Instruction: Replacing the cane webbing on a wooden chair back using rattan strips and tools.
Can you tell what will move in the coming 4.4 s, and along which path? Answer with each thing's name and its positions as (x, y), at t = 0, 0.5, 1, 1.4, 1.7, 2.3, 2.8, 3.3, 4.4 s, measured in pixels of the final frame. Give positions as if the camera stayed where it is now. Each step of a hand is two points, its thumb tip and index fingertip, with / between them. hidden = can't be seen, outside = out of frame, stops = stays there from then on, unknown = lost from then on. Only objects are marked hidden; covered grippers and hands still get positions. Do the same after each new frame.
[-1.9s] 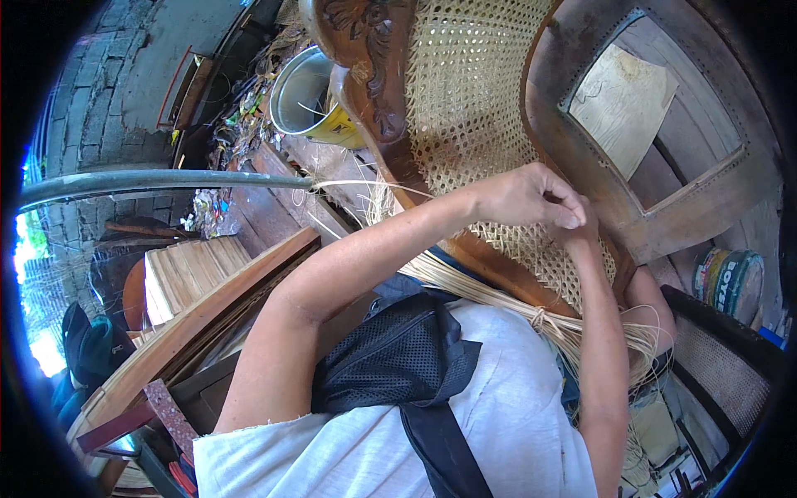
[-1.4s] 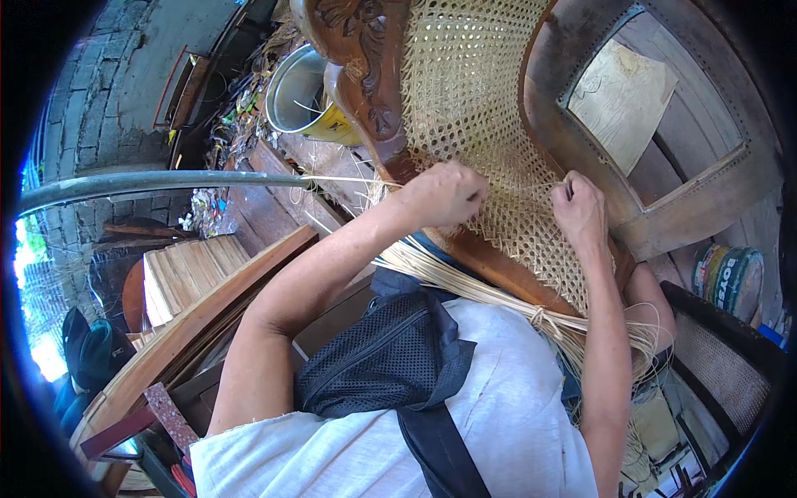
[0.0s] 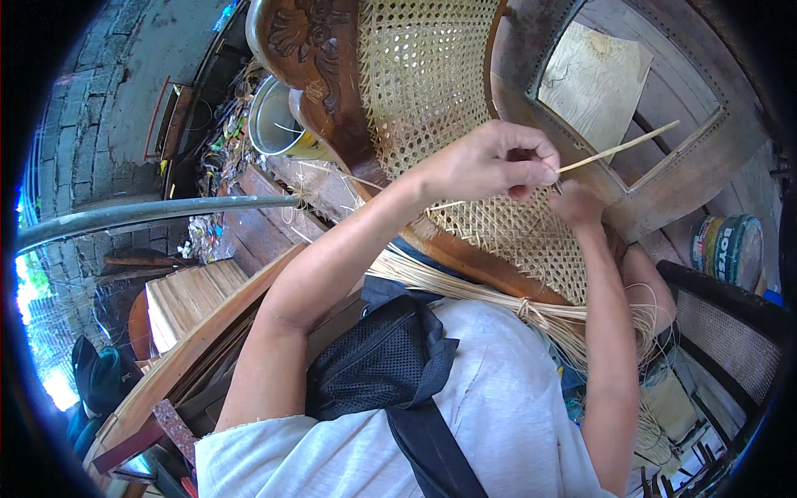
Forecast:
thin rattan strand: (585, 162) (518, 227) (442, 169) (431, 142) (479, 143) (498, 141) (526, 159) (475, 203) (487, 215)
small metal blade tool: (558, 189) (553, 145) (543, 163) (597, 189) (554, 177) (480, 200) (518, 194) hidden hidden
left hand: (552, 175)/(546, 181) (467, 217)/(475, 195) (424, 180)/(422, 175) (425, 171)/(426, 169) (453, 175)/(455, 170) (479, 162)/(480, 167) (494, 178)/(494, 168) (405, 204)/(413, 199) (406, 209)/(397, 208)
right hand: (555, 192)/(561, 190) (547, 150)/(557, 149) (540, 169)/(545, 171) (594, 197)/(600, 193) (550, 190)/(542, 163) (474, 208)/(486, 213) (513, 200)/(524, 204) (512, 193)/(518, 195) (461, 213)/(469, 195)

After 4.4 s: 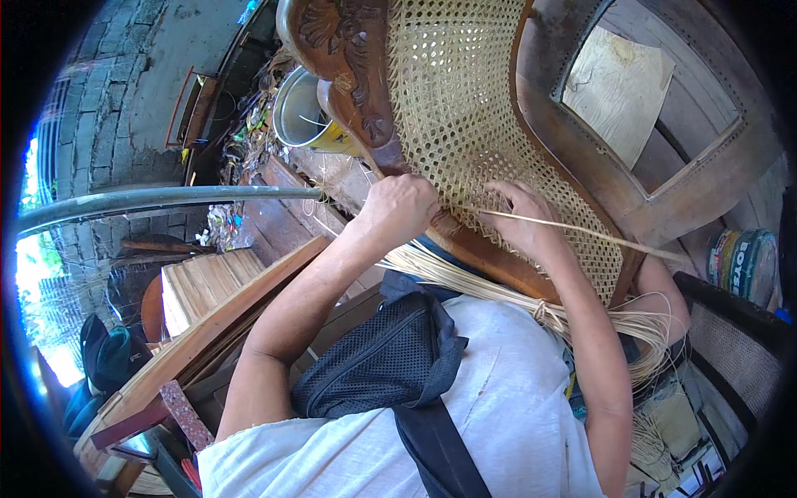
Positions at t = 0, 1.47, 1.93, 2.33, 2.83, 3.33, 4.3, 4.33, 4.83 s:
thin rattan strand: (511, 215) (424, 192) (482, 207) (546, 177) (426, 171) (391, 152) (488, 139) (520, 152) (448, 205)
small metal blade tool: hidden (498, 214) (551, 219) (601, 217) (519, 214) (512, 208) (513, 188) (509, 197) (514, 205)
left hand: (431, 204)/(422, 203) (369, 148)/(372, 147) (179, 223)/(148, 217) (515, 167)/(510, 179) (426, 73)/(431, 82) (331, 32)/(351, 38) (449, 181)/(446, 173) (449, 182)/(443, 174) (357, 205)/(338, 203)
right hand: (485, 212)/(494, 195) (490, 217)/(490, 216) (515, 204)/(519, 214) (569, 179)/(563, 187) (496, 221)/(505, 228) (512, 219)/(523, 227) (494, 198)/(496, 192) (493, 202)/(495, 195) (486, 199)/(483, 205)

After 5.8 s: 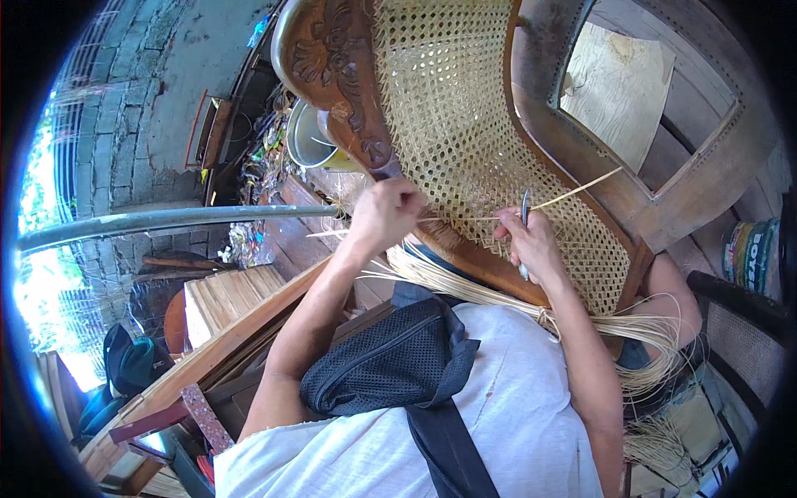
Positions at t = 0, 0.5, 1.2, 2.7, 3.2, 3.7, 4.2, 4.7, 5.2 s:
thin rattan strand: (473, 219) (475, 218) (472, 221) (512, 219) (554, 168) (488, 219) (457, 210) (459, 220) (460, 220)
small metal blade tool: (524, 224) (527, 221) (520, 224) (582, 205) (601, 208) (510, 252) (480, 229) stops
left hand: (418, 199)/(417, 198) (427, 212)/(427, 201) (407, 200)/(406, 199) (254, 196)/(232, 184) (516, 159)/(522, 169) (461, 205)/(456, 204) (440, 197)/(440, 192) (444, 205)/(449, 203) (447, 202)/(449, 201)
right hand: (505, 213)/(498, 217) (505, 209)/(499, 217) (500, 214)/(493, 218) (568, 209)/(568, 227) (556, 193)/(554, 193) (509, 265)/(513, 244) (494, 234)/(499, 234) (485, 231)/(490, 229) (485, 234)/(486, 231)

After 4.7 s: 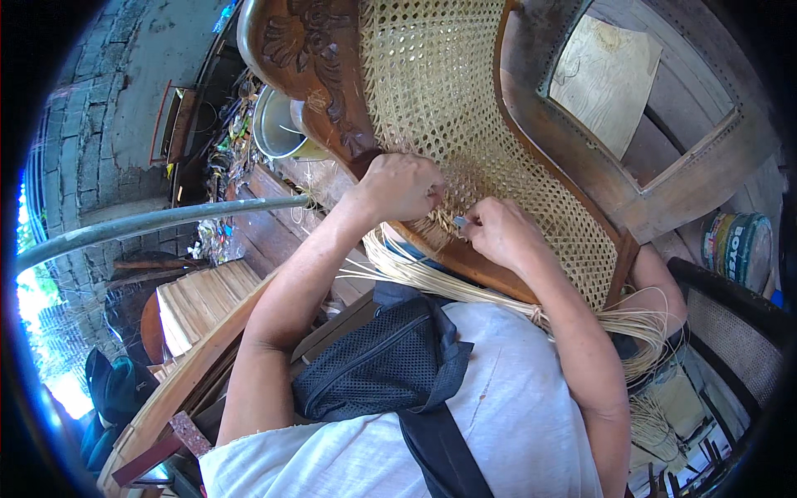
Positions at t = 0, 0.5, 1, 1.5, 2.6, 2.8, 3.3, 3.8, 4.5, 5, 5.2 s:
thin rattan strand: (445, 214) (445, 213) (455, 214) (480, 209) (490, 218) (504, 207) (518, 214) (556, 218) (523, 212) (520, 216) (508, 214)
small metal blade tool: (461, 222) (462, 222) hidden hidden hidden (558, 248) (570, 206) (633, 205) (627, 224) (614, 227) (602, 208)
left hand: (428, 198)/(432, 196) (430, 195)/(432, 193) (437, 197)/(429, 194) (476, 198)/(465, 201) (452, 215)/(448, 208) (436, 225)/(424, 215) (431, 213)/(431, 208) (437, 210)/(433, 203) (393, 212)/(387, 211) (394, 201)/(375, 209) (359, 212)/(342, 214)
right hand: (472, 225)/(476, 222) (472, 227)/(471, 224) (476, 220)/(495, 218) (492, 216)/(507, 222) (535, 220)/(546, 226) (532, 210)/(539, 221) (561, 206)/(561, 219) (626, 210)/(628, 214) (613, 201)/(613, 206) (599, 209)/(601, 214) (584, 211)/(587, 214)

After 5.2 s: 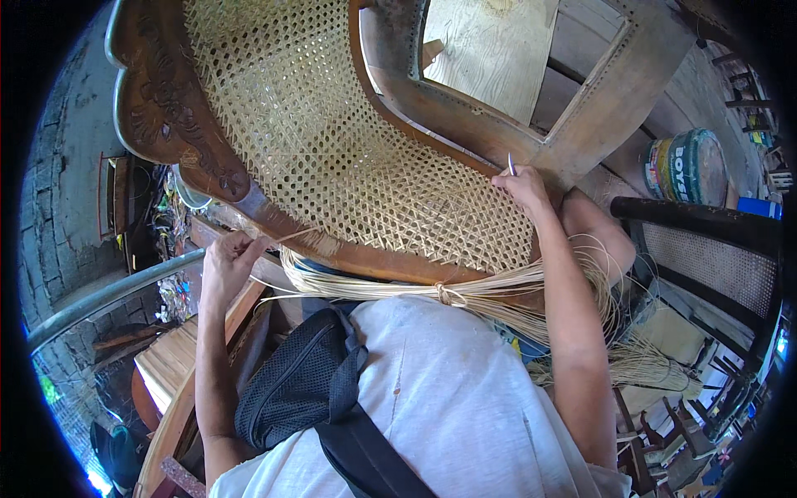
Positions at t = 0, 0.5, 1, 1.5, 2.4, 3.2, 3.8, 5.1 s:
thin rattan strand: (405, 205) (448, 187) (500, 170) (464, 132) (301, 225) (427, 167) stops
small metal blade tool: (513, 172) (519, 187) (565, 173) (506, 178) (376, 195) (414, 188) stops
left hand: (261, 242)/(250, 247) (393, 192)/(395, 181) (455, 185)/(451, 183) (439, 131)/(435, 144) (261, 175)/(262, 166) (298, 216)/(299, 206) (260, 208)/(259, 203) (307, 228)/(305, 219)
right hand: (494, 180)/(500, 182) (501, 176)/(509, 183) (541, 148)/(546, 153) (341, 263)/(350, 228) (375, 206)/(387, 207) (404, 200)/(411, 212) stops

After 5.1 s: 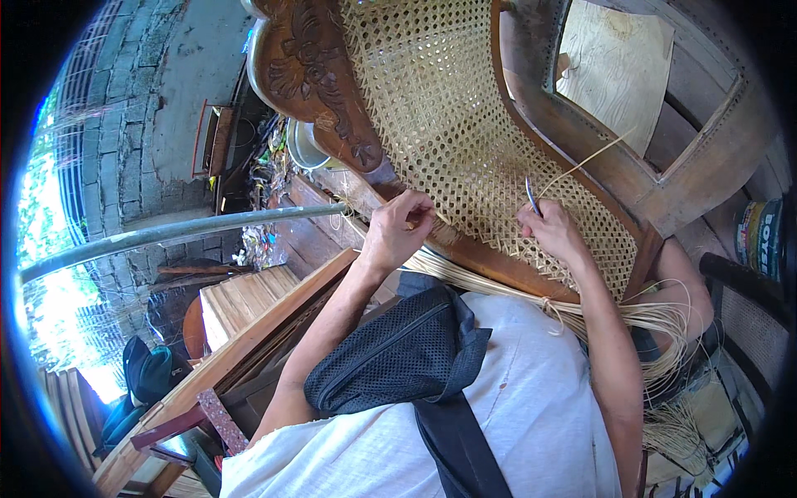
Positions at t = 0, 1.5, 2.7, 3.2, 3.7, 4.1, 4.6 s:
thin rattan strand: (554, 181) (524, 219) (532, 221) (536, 220) (567, 206) (619, 154) hidden
small metal blade tool: (532, 199) (604, 207) (621, 231) (622, 227) (649, 219) (662, 170) (493, 238)
left hand: (428, 214)/(428, 205) (432, 217)/(435, 212) (439, 213)/(433, 211) (438, 207)/(431, 208) (498, 185)/(477, 176) (594, 137)/(596, 164) (702, 187)/(701, 199)
right hand: (522, 212)/(524, 222) (594, 221)/(596, 223) (609, 225)/(606, 228) (609, 224)/(606, 229) (626, 199)/(621, 202) (616, 153)/(607, 150) (486, 247)/(489, 221)

